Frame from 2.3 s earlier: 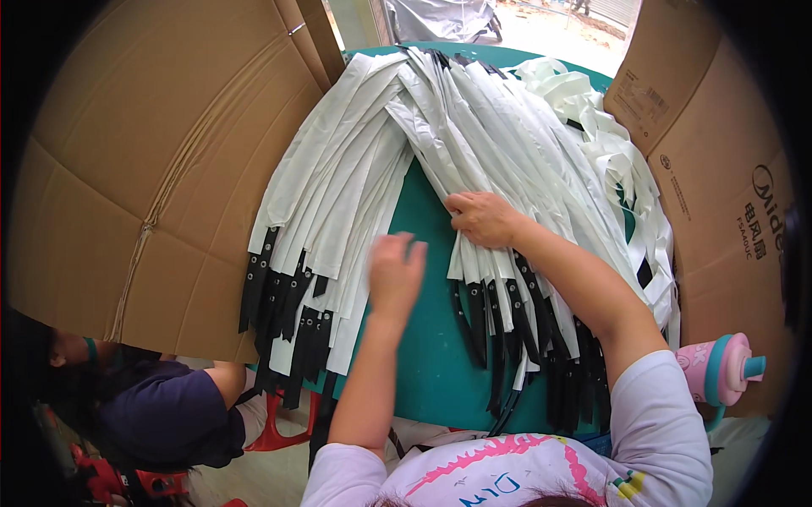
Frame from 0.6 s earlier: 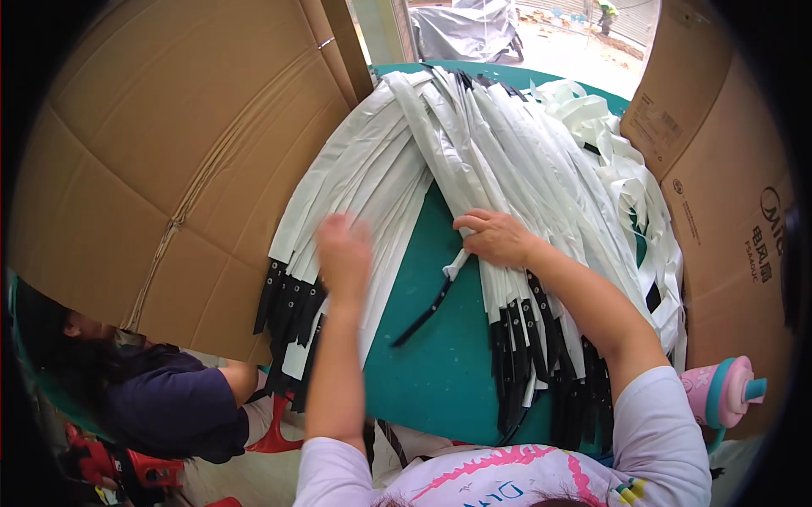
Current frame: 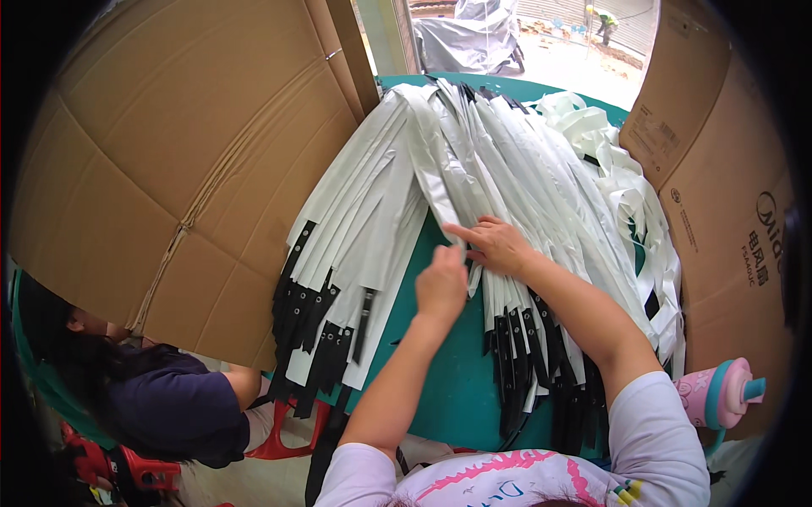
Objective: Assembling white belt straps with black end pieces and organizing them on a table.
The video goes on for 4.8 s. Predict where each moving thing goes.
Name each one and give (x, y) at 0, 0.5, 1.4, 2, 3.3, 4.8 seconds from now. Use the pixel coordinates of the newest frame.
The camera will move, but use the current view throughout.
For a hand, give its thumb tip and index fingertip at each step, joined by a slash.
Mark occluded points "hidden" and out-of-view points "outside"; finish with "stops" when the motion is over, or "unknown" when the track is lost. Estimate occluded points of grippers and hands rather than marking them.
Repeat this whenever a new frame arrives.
bundle of white straps with black ends: (539, 241) (539, 241) (516, 235) (531, 211) (555, 236) (555, 236)
white strap with black end: (444, 213) (472, 249) hidden hidden hidden hidden
white strap with black end: (383, 234) (421, 223) hidden hidden hidden hidden
left hand: (463, 268)/(453, 253) (428, 270)/(416, 260) (509, 291)/(471, 257) (509, 286)/(486, 244) (455, 257)/(447, 260) (467, 269)/(456, 260)
right hand: (474, 248)/(450, 220) (480, 242)/(463, 236) (478, 238)/(469, 232) (475, 192)/(481, 182) (488, 203)/(463, 192) (472, 213)/(483, 199)

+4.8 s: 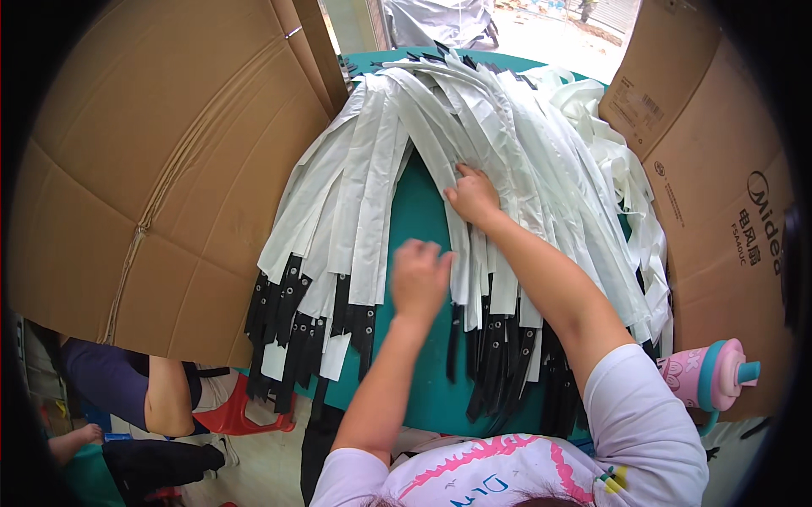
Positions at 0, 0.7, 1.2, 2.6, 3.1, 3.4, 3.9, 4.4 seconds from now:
white strap with black end: (370, 228) (370, 228) (441, 203) hidden hidden hidden hidden hidden
white strap with black end: hidden hidden (386, 223) (386, 223) (442, 210) hidden hidden hidden
white strap with black end: hidden hidden hidden hidden (380, 215) (384, 198) hidden hidden
left hand: (442, 258)/(429, 248) (384, 243)/(367, 232) (453, 253)/(450, 252) (382, 232)/(374, 228) (448, 238)/(443, 245) (393, 228)/(380, 220) (400, 224)/(389, 207) (411, 212)/(395, 205)
right hand: (445, 193)/(457, 177) (464, 196)/(453, 194) (431, 177)/(454, 193) (437, 192)/(445, 188) (430, 192)/(447, 190) (450, 189)/(454, 165) (466, 199)/(448, 197) (446, 181)/(457, 179)

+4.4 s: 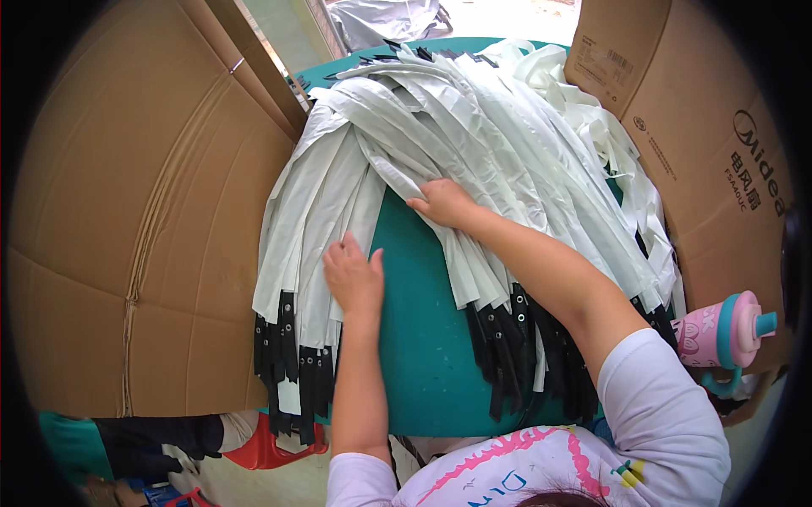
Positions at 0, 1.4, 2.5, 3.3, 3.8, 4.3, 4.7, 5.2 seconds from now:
white strap with black end: hidden hidden hidden (263, 230) (375, 221) (411, 246) hidden hidden
left hand: (378, 248)/(360, 245) (314, 207)/(305, 193) (270, 244)/(255, 240) (278, 255)/(257, 249) (401, 258)/(385, 253) (326, 247)/(314, 238) (329, 237)/(316, 229) (369, 247)/(362, 238)
right hand: (411, 204)/(423, 197) (409, 225)/(401, 224) (386, 232)/(403, 231) (412, 224)/(407, 217) (401, 215)/(364, 207) (408, 215)/(382, 214) (410, 216)/(405, 221) (388, 213)/(390, 194)

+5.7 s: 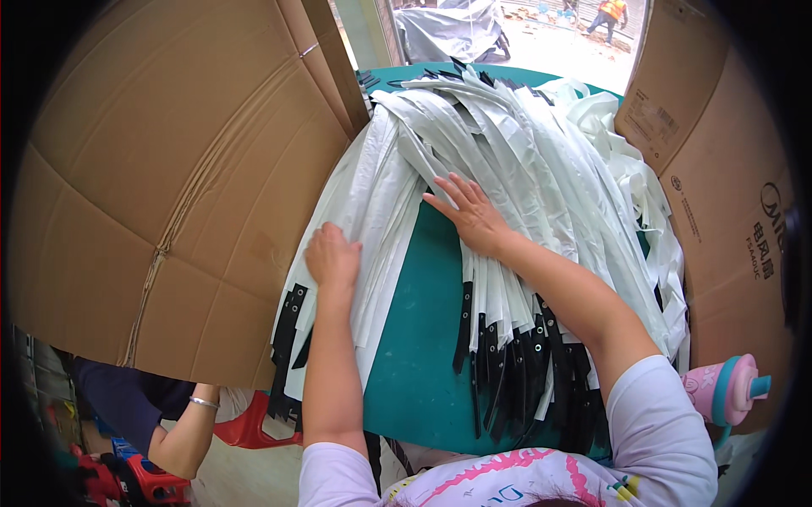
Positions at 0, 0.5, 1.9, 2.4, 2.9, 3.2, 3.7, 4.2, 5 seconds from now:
white strap with black end: (349, 213) (461, 257) hidden hidden hidden hidden hidden hidden hidden
white strap with black end: hidden hidden hidden (398, 227) (439, 254) hidden hidden hidden hidden
white strap with black end: hidden hidden hidden hidden (308, 234) (411, 240) hidden hidden hidden
left hand: (359, 243)/(342, 232) (345, 240)/(325, 233) (380, 249)/(360, 238) (409, 267)/(406, 272) (316, 255)/(308, 259) (419, 283)/(415, 285) (326, 268)/(311, 260) (397, 272)/(382, 266) (416, 279)/(403, 273)
right hand: (463, 216)/(429, 197) (449, 236)/(444, 235) (440, 234)/(433, 231) (432, 225)/(404, 211) (444, 234)/(435, 231) (430, 230)/(408, 216) (432, 229)/(412, 218) (430, 229)/(417, 225) (458, 226)/(456, 224)

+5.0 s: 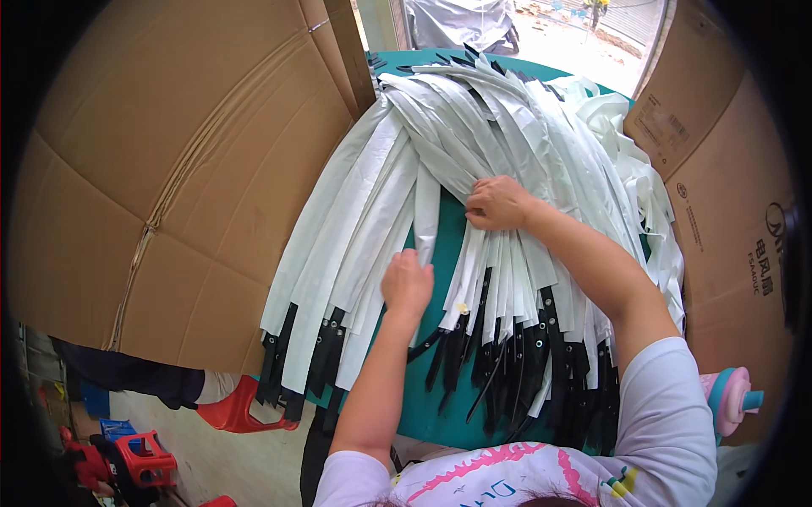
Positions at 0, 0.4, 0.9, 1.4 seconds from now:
white strap with black end: (426, 222) (466, 260) hidden hidden
left hand: (428, 268)/(414, 261) (395, 262)/(374, 251) (462, 267)/(454, 261) (461, 290)/(456, 280)
right hand: (475, 216)/(474, 213) (475, 225)/(466, 221) (471, 225)/(462, 206) (474, 235)/(466, 239)

